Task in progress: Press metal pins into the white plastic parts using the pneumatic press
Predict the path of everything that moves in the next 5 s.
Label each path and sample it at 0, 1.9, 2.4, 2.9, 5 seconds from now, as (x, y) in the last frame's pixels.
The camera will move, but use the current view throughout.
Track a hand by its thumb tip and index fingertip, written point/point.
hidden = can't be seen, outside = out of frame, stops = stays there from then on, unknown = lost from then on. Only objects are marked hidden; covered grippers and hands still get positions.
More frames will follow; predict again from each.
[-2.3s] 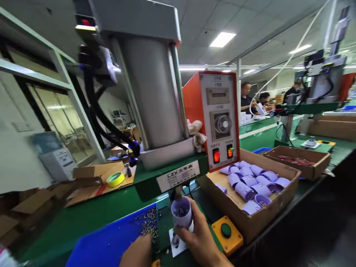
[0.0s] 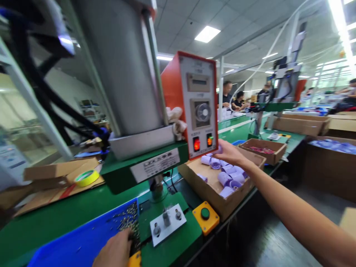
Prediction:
white plastic cup-shaped part: (216, 149) (164, 216) stops
right hand: (211, 152)/(212, 147) (185, 223)/(183, 200) (205, 227)/(200, 219) (206, 228)/(203, 212) unknown

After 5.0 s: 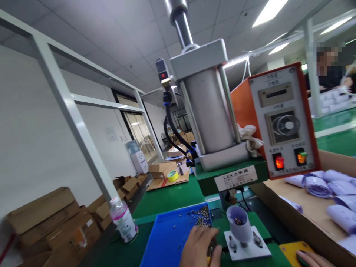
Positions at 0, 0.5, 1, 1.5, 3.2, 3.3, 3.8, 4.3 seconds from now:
white plastic cup-shaped part: (291, 204) (291, 204) (291, 204) (291, 204) (291, 204) (291, 204) (279, 197) (269, 191)

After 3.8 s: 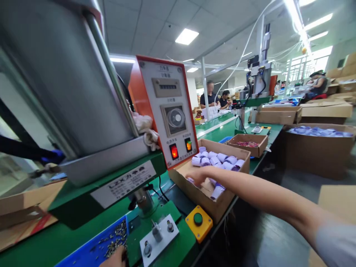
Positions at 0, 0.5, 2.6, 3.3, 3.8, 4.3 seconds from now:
white plastic cup-shaped part: (187, 191) (180, 190) (152, 229) (153, 226) (154, 230) (154, 230)

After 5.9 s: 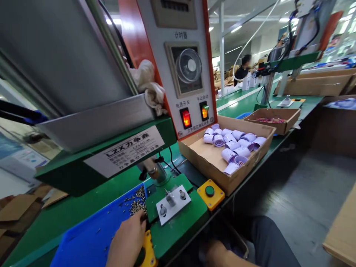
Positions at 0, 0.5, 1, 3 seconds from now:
white plastic cup-shaped part: (229, 155) (219, 149) (209, 142) (163, 194)
right hand: (179, 252)/(181, 246) (208, 179)/(212, 175) (204, 147)/(199, 138) (162, 211)/(161, 173)

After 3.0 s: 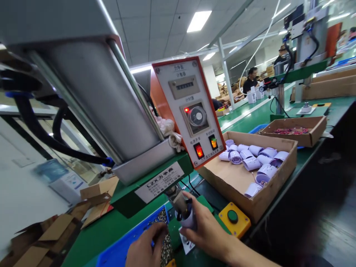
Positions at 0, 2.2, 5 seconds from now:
white plastic cup-shaped part: (251, 163) (251, 163) (237, 156)
right hand: (188, 232)/(184, 193) (237, 226)/(229, 215) (238, 165)/(228, 149)

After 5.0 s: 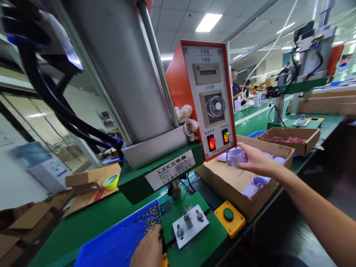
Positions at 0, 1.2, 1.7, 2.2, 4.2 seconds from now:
white plastic cup-shaped part: (238, 156) (183, 210) (185, 213) stops
right hand: (238, 165)/(229, 149) (188, 229)/(176, 195) (232, 229)/(224, 217) (216, 202)/(208, 191) (233, 225)/(222, 213)

